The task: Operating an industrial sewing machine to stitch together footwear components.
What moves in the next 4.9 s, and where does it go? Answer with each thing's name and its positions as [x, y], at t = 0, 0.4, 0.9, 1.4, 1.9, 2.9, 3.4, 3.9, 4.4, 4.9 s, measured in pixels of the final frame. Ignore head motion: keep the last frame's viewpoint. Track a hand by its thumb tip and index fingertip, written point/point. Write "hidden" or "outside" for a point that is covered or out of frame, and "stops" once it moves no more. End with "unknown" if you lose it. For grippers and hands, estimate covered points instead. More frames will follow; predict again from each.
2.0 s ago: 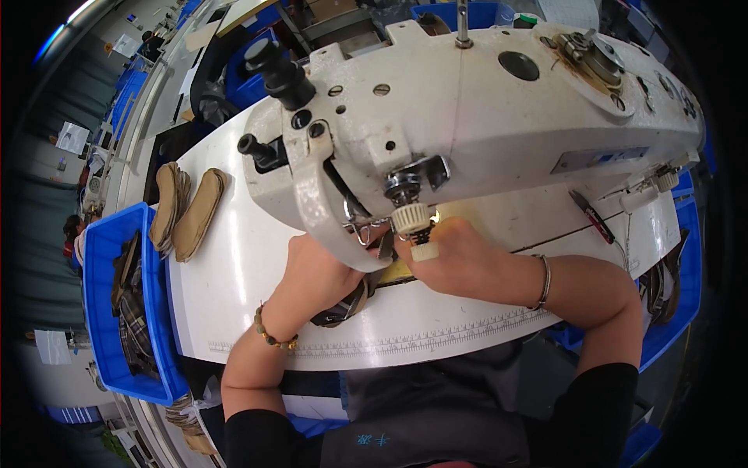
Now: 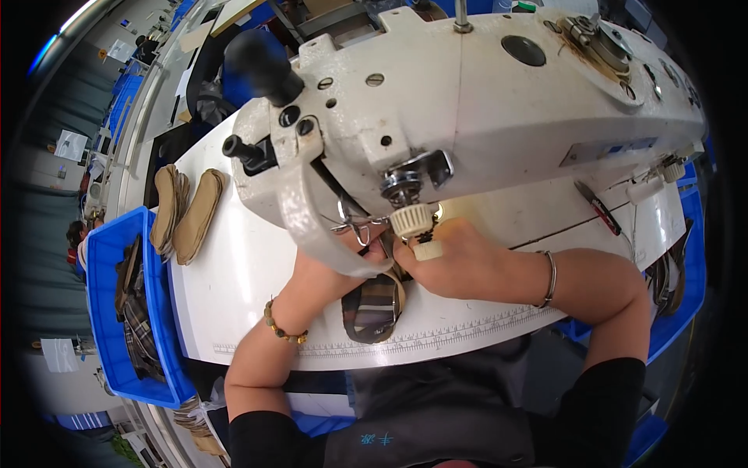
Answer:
plaid slipper upper with tan sole attached: [373, 300] [385, 299] [388, 301] [372, 282] [376, 294] [383, 286] [388, 282] [384, 270] [383, 274] [346, 214]
left hand: [376, 243]/[376, 234] [382, 255]/[383, 236] [387, 263]/[391, 247] [363, 268]/[358, 270] [367, 263]/[367, 262] [386, 274]/[393, 259] [389, 266]/[396, 253] [380, 258]/[389, 243] [379, 260]/[389, 244] [351, 240]/[356, 217]
right hand: [419, 263]/[402, 249] [424, 266]/[429, 263] [417, 264]/[419, 258] [412, 306]/[411, 291] [409, 281]/[408, 274] [415, 309]/[410, 287] [419, 298]/[417, 279] [418, 294]/[418, 280] [416, 300]/[417, 284] [380, 285]/[381, 279]

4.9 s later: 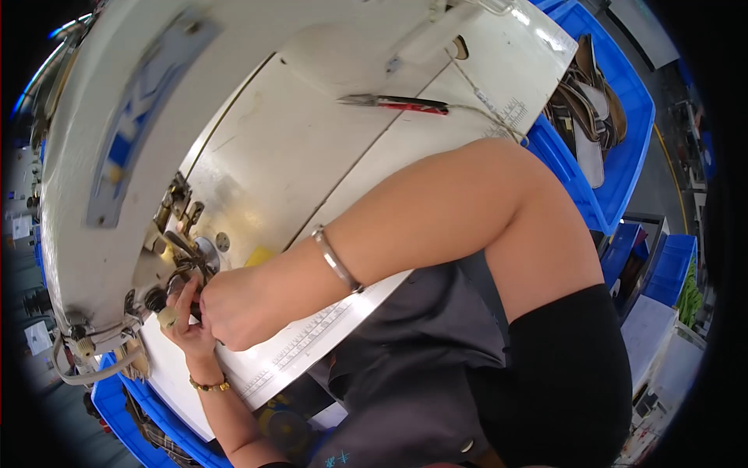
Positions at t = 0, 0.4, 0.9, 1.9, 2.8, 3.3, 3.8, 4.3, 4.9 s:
plaid slipper upper with tan sole attached: [187, 284] [166, 309] [153, 298] [185, 286] [216, 306] [206, 305] [199, 307] [202, 305] [205, 290]
left hand: [209, 297]/[197, 280] [195, 322]/[180, 311] [179, 324]/[174, 313] [213, 328]/[202, 331] [250, 325]/[238, 332] [249, 327]/[236, 332] [239, 320]/[229, 315] [245, 317]/[246, 312] [242, 302]/[241, 297]
right hand: [250, 319]/[248, 313] [188, 335]/[184, 325] [156, 302]/[154, 300] [247, 333]/[247, 322] [252, 293]/[244, 289] [255, 301]/[249, 298] [266, 308]/[263, 301] [285, 306]/[284, 302] [278, 294]/[276, 289]

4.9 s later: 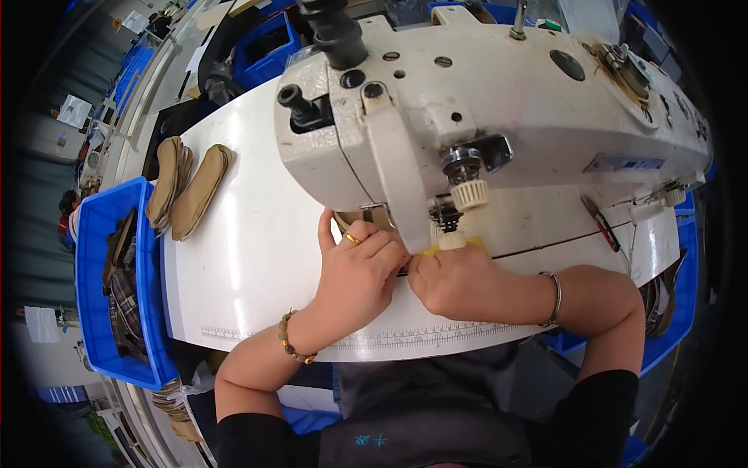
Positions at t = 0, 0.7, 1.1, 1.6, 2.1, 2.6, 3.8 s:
plaid slipper upper with tan sole attached: [362, 222] [372, 222] [370, 218] [367, 216] [361, 216] [331, 208] [315, 215]
left hand: [393, 261]/[402, 258] [388, 256]/[399, 247] [390, 247]/[403, 237] [381, 232]/[380, 225] [375, 234]/[386, 226] [374, 236]/[392, 227] [385, 230]/[376, 226]
right hand: [431, 279]/[437, 274] [423, 278]/[430, 277] [423, 273]/[428, 270] [430, 259]/[431, 253] [426, 258]/[424, 252] [426, 258]/[432, 255] [434, 246]/[440, 243]

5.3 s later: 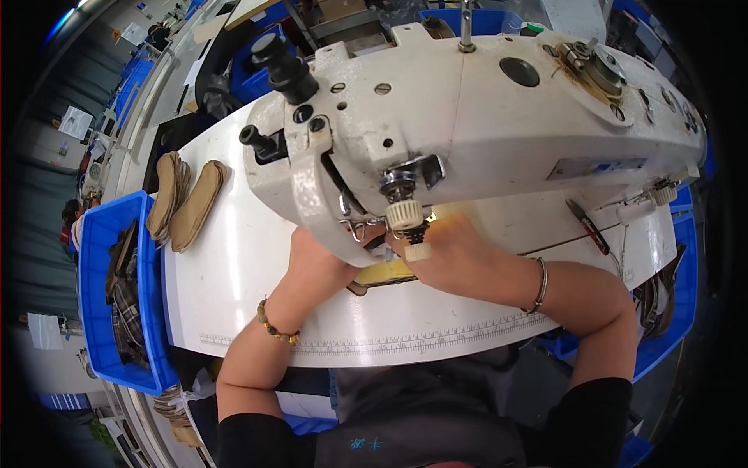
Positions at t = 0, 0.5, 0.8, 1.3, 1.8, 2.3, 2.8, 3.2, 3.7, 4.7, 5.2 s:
plaid slipper upper with tan sole attached: [368, 242] [310, 228] [307, 225] [302, 224] [302, 228] [294, 223] [295, 228] [290, 224] [312, 240] hidden hidden
left hand: [356, 245]/[370, 232] [368, 253]/[385, 233] [368, 252]/[383, 231] [367, 252]/[378, 238] [368, 253]/[378, 237] [366, 243]/[357, 239] [372, 244]/[365, 239] [370, 230]/[361, 229] [362, 252]/[367, 243] [322, 313]/[320, 313] [207, 220]/[206, 219]
right hand: [413, 251]/[419, 250] [421, 259]/[427, 258] [421, 254]/[425, 252] [413, 244]/[416, 242] [422, 246]/[428, 246] [424, 243]/[429, 243] [418, 248]/[425, 247] [415, 252]/[422, 248] [413, 255]/[421, 256] [526, 330]/[521, 322] [440, 295]/[443, 294]

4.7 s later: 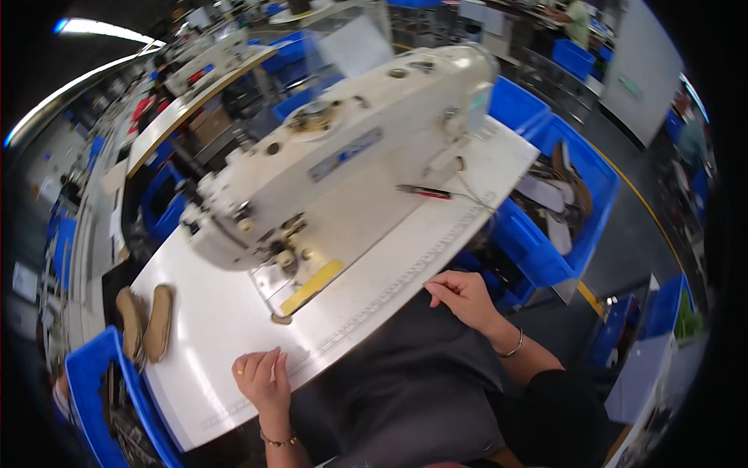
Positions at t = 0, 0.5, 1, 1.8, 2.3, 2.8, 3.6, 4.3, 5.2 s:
flat tan sole piece: [158, 322] [158, 322] [166, 309] [296, 317] [300, 311] [298, 312] [287, 320] stops
plaid slipper upper with tan lining: hidden hidden hidden hidden hidden [134, 416] [278, 359] [339, 304] [345, 303]
plaid slipper upper with label: hidden hidden hidden hidden [128, 429] [123, 425] [215, 407] [158, 416] [157, 423]
left hand: [280, 355]/[277, 353] [174, 328]/[172, 328] [171, 319]/[167, 322] [210, 357]/[195, 351] [145, 415]/[134, 432] [145, 419]/[141, 425] [242, 374]/[255, 363] [170, 389]/[164, 398] [136, 433]/[131, 440]
right hand: [433, 287]/[428, 286] [352, 300]/[354, 298] [352, 298]/[356, 297] [335, 336]/[316, 319] [341, 330]/[323, 311] [337, 332]/[320, 313] [299, 372]/[299, 362] [350, 300]/[350, 304] [356, 301]/[360, 303]

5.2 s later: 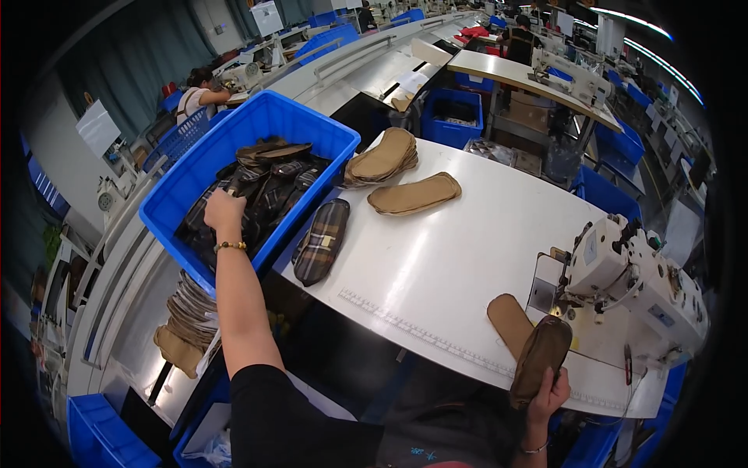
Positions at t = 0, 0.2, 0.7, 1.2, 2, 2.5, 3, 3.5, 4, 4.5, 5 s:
plaid slipper upper with tan lining: [541, 360] [540, 360] [538, 361] [536, 361] [531, 365] [522, 364] [524, 362] [521, 363] stops
plaid slipper upper with label: [237, 191] [234, 178] [342, 224] [334, 234] stops
bunch of plaid slipper uppers: [276, 159] [276, 159] [276, 159] [276, 159] [285, 159] [277, 157] [310, 197] [297, 199] [296, 194] [287, 200] [273, 194]
left hand: [240, 201]/[225, 198] [238, 190]/[219, 187] [352, 228]/[323, 205] [264, 160]/[231, 164] [289, 192]/[295, 173] [264, 192]/[261, 171] [304, 237]/[314, 224] [256, 187]/[257, 179] [265, 188]/[250, 176] [345, 255]/[352, 226] [260, 206]/[257, 197]
right hand: [551, 368]/[546, 371] [548, 369]/[544, 371] [547, 369]/[544, 368] [546, 369]/[541, 373] [541, 372]/[539, 376] [533, 371]/[534, 364] stops

